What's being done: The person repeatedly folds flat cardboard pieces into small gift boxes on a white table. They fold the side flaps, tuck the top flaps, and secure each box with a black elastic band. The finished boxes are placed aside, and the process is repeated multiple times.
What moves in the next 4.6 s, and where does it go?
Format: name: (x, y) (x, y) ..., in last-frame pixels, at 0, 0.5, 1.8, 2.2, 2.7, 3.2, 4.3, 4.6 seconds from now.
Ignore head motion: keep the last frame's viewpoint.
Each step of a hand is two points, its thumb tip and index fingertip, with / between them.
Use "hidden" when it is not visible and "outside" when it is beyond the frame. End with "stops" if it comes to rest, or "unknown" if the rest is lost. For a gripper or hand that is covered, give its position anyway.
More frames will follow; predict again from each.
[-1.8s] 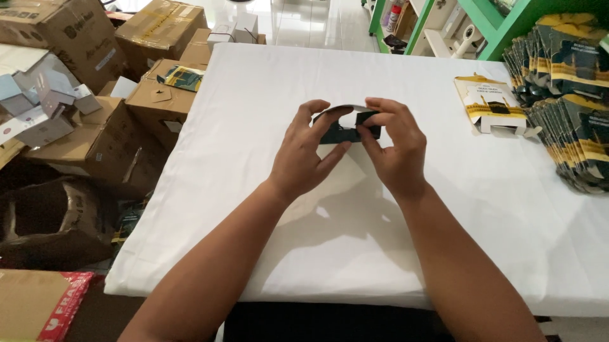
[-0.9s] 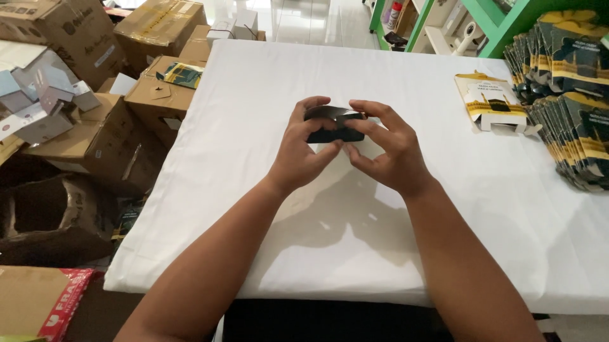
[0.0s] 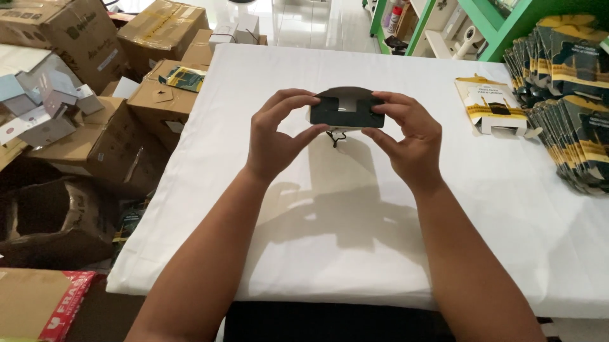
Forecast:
dark green and gold gift box with cord handle: (345, 111) (342, 113) (363, 144) (344, 123) (346, 123) (353, 132) stops
left hand: (329, 125)/(318, 100) (325, 123)/(309, 97) (353, 182)/(372, 142) (350, 161)/(349, 111) (345, 160)/(346, 124) (348, 169)/(351, 132) stops
right hand: (363, 128)/(374, 110) (360, 134)/(385, 101) (394, 118)/(392, 115) (367, 127)/(372, 99) (360, 146)/(355, 99) (361, 129)/(378, 122) (368, 122)/(367, 124) (367, 119)/(365, 122)

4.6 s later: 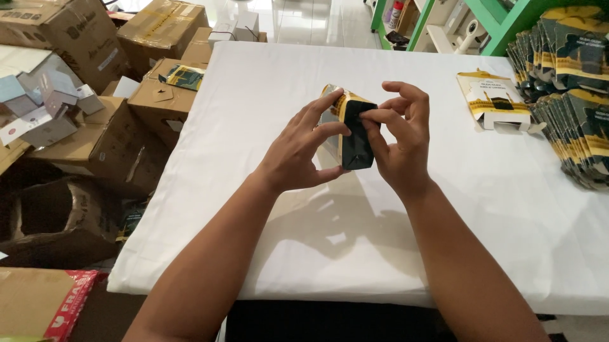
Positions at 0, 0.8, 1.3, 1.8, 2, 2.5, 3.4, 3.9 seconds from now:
dark green and gold gift box with cord handle: (352, 129) (345, 108) (349, 111) (350, 105) (347, 105) (346, 107) (370, 87) (332, 127)
left hand: (344, 165)/(353, 129) (351, 147)/(336, 95) (330, 124)/(317, 85) (327, 123)/(324, 98) (324, 123)/(327, 101) (328, 126)/(326, 97) (346, 134)/(309, 96) (346, 151)/(310, 99)
right hand: (365, 116)/(364, 119) (346, 135)/(376, 87) (360, 131)/(387, 91) (364, 123)/(377, 103) (363, 123)/(372, 104) (361, 128)/(376, 105) (383, 107)/(391, 99) (367, 136)/(350, 114)

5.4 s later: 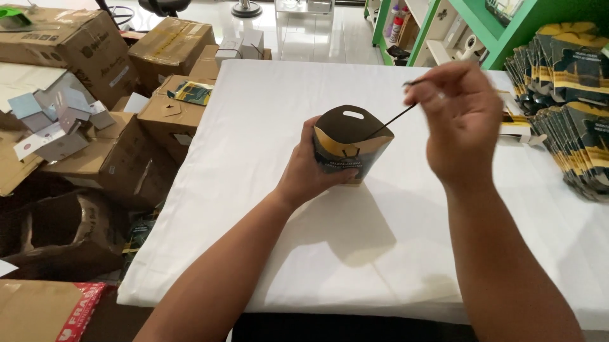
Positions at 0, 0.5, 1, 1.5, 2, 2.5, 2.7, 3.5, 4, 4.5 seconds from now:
dark green and gold gift box with cord handle: (349, 150) (348, 148) (342, 145) (344, 149) (344, 150) (346, 147) (347, 146) (344, 142) (334, 137) (340, 146)
left hand: (356, 175)/(329, 120) (354, 173)/(327, 120) (357, 171)/(323, 112) (332, 142)/(339, 115) (328, 140)/(334, 127) (330, 139)/(330, 129) (330, 139)/(330, 129) (332, 136)/(310, 114) (335, 142)/(323, 118) (337, 143)/(330, 126)
right hand: (415, 88)/(419, 87) (380, 102)/(376, 100) (367, 136)/(366, 120) (361, 140)/(363, 115) (362, 141)/(361, 126) (373, 156)/(391, 165) (385, 140)/(385, 160) (349, 155)/(383, 105) (349, 153)/(357, 118) (355, 146)/(359, 118)

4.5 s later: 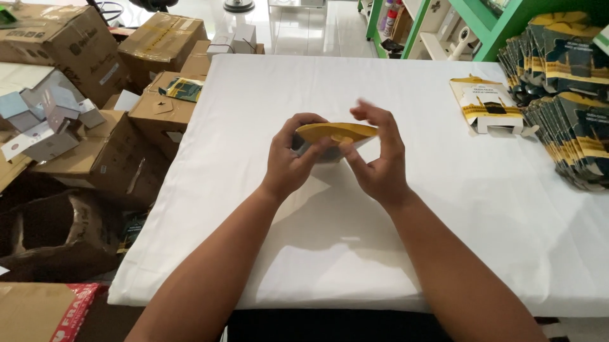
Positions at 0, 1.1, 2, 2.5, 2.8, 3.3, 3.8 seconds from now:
dark green and gold gift box with cord handle: (333, 141) (336, 150) (325, 151) (340, 149) (337, 145) (339, 129) (338, 109)
left hand: (330, 138)/(323, 120) (306, 123)/(322, 136) (344, 160)/(327, 129) (337, 157)/(329, 127) (325, 161)/(318, 120) (331, 141)/(318, 114) (343, 147)/(326, 115)
right hand: (347, 140)/(351, 111) (369, 122)/(344, 133) (338, 136)/(342, 136) (357, 108)/(348, 79) (364, 120)/(356, 105) (348, 139)/(349, 122) (348, 139)/(345, 113)

